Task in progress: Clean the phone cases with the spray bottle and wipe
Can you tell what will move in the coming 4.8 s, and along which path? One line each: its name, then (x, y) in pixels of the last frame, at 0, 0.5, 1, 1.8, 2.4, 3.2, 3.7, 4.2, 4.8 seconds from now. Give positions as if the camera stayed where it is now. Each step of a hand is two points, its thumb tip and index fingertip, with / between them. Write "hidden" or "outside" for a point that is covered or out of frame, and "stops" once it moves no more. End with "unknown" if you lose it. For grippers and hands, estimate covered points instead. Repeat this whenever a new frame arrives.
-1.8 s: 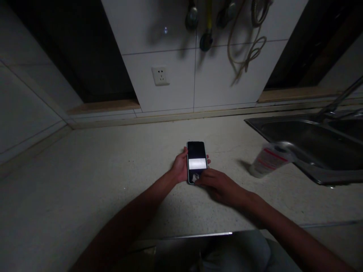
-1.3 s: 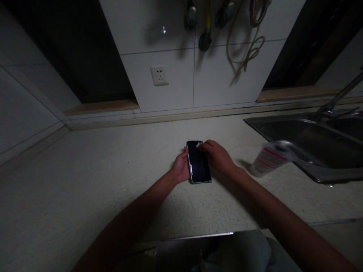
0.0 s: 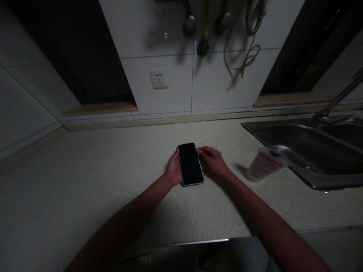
white smartphone with black screen: (191, 164) (189, 167) (190, 166) (183, 160) (184, 158) (184, 157) (189, 154) (188, 156) (188, 164)
light blue cartoon phone case: hidden hidden hidden (184, 161) (185, 160) (185, 159) (194, 152) (190, 154) (190, 157)
left hand: (179, 148)/(195, 151) (175, 146)/(198, 153) (175, 146)/(197, 151) (167, 143)/(188, 148) (179, 146)/(180, 151) (182, 145)/(178, 147) (198, 160)/(187, 146) (192, 161)/(190, 152) (189, 168)/(191, 158)
right hand: (198, 151)/(196, 154) (200, 147)/(198, 154) (199, 149)/(198, 155) (194, 161)/(198, 167) (195, 157)/(195, 166) (193, 163)/(193, 164) (195, 168)/(192, 162) (193, 170)/(186, 155) (195, 177)/(185, 156)

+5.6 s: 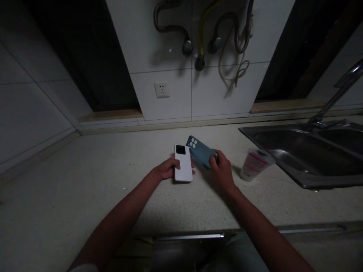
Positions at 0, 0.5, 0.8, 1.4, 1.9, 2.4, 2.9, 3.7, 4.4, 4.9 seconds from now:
white smartphone with black screen: (183, 164) (182, 156) (197, 166) (200, 171) (205, 177) (205, 180) (204, 183) (204, 189) stops
light blue cartoon phone case: (201, 152) (179, 160) (179, 160) (179, 160) (179, 160) (179, 160) (179, 160) (183, 156) (182, 172) (177, 166)
small white wipe: (212, 154) (212, 154) (212, 154) (212, 154) (212, 154) (212, 154) (212, 154) (212, 154) (208, 157) (211, 161)
left hand: (179, 169)/(189, 158) (179, 142)/(190, 149) (201, 163)/(195, 158) (203, 165)/(199, 159) (202, 167)/(199, 164) (201, 167)/(198, 171) (198, 168)/(192, 171) (185, 158)/(182, 158) (187, 158)/(186, 159) (203, 166)/(203, 166)
right hand: (211, 157)/(208, 152) (195, 166)/(195, 171) (197, 162)/(195, 166) (207, 158)/(206, 157) unknown

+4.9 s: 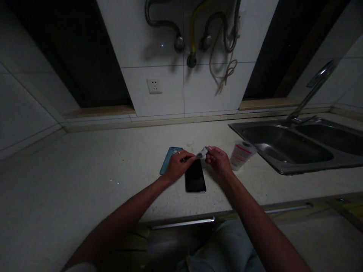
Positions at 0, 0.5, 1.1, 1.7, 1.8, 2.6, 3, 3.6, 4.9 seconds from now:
small white wipe: (202, 153) (191, 155) (192, 159) (195, 161) (195, 163) (189, 166) (192, 175) (193, 179) (193, 168)
translucent bottle with pink label: (242, 155) (242, 155) (242, 155) (242, 155) (242, 155) (207, 146) (205, 149) (205, 152) (214, 149)
left hand: (195, 158)/(195, 158) (188, 151)/(186, 154) (184, 148)/(195, 152) (190, 156)/(195, 155) (190, 158)/(196, 156) (195, 153)/(197, 156) (202, 159)/(200, 164) (206, 170)/(204, 165) (192, 156)/(200, 156)
right hand: (208, 148)/(208, 152) (209, 146)/(208, 154) (197, 158)/(199, 151) (249, 164)/(268, 160) (241, 161)/(255, 154) (205, 145)/(207, 144) (206, 148)/(207, 146) (205, 148)/(205, 150) (208, 149)/(208, 145)

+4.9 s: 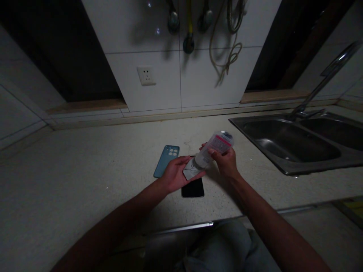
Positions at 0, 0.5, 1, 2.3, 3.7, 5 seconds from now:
light blue cartoon phone case: (166, 161) (166, 161) (166, 161) (166, 161) (166, 161) (180, 171)
small white wipe: (191, 171) (191, 170) (189, 175) (189, 171) (189, 159) (208, 149)
translucent bottle with pink label: (214, 150) (217, 147) (219, 145) (246, 142) (240, 145) (240, 145)
left hand: (190, 158)/(198, 157) (191, 161)/(198, 158) (195, 165)/(200, 159) (192, 161)/(197, 156) (182, 145)/(182, 141) (178, 151)/(192, 152)
right hand: (207, 150)/(207, 145) (214, 145)/(213, 142) (228, 137)/(222, 136) (234, 140)/(242, 139) (191, 151)/(190, 152) (214, 135)/(210, 142)

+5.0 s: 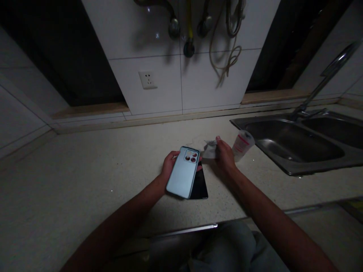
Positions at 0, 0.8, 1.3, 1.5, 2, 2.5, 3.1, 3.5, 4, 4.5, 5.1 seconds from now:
light blue cartoon phone case: (183, 173) (187, 171) (191, 178) (190, 180) (189, 180) (191, 180) (188, 175) (189, 179) (183, 180) (190, 187) (191, 183)
small white wipe: (210, 150) (178, 185) (191, 175) (191, 159) (186, 164) (190, 159) (184, 193) (195, 193) (204, 199) (210, 229) (224, 164)
left hand: (181, 153)/(195, 153) (178, 151)/(193, 154) (181, 151)/(195, 154) (183, 151)/(196, 158) (181, 151)/(196, 154) (183, 151)/(199, 155) (179, 151)/(196, 154) (180, 151)/(201, 159) (185, 152)/(197, 155) (190, 157)/(198, 160) (180, 150)/(202, 158)
right hand: (216, 136)/(212, 144) (185, 203)/(177, 196) (201, 182)/(196, 185) (197, 165)/(196, 166) (186, 168)/(185, 170) (191, 162)/(191, 165) (183, 207)/(184, 208) (204, 194)/(205, 197) (203, 184)/(206, 182) (200, 197)/(196, 193) (225, 160)/(226, 156)

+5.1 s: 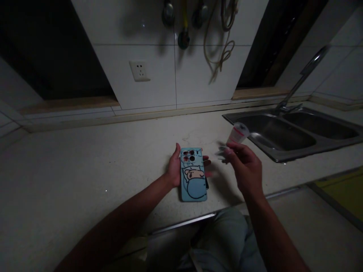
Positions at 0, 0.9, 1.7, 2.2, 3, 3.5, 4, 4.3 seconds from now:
light blue cartoon phone case: (193, 175) (191, 170) (186, 170) (188, 157) (190, 171) (189, 158) (192, 170) (193, 172)
small white wipe: (225, 154) (193, 174) (187, 163) (185, 156) (187, 158) (188, 158) (201, 180) (200, 159)
left hand: (179, 144)/(202, 150) (175, 144)/(196, 148) (175, 143)/(196, 145) (174, 144)/(194, 148) (178, 144)/(197, 148) stops
right hand: (226, 150)/(226, 147) (200, 195)/(186, 188) (178, 167)/(180, 148) (176, 188)/(173, 167) (193, 179)/(192, 156) (177, 191)/(172, 168) (209, 198)/(194, 193) (207, 156)/(200, 153)

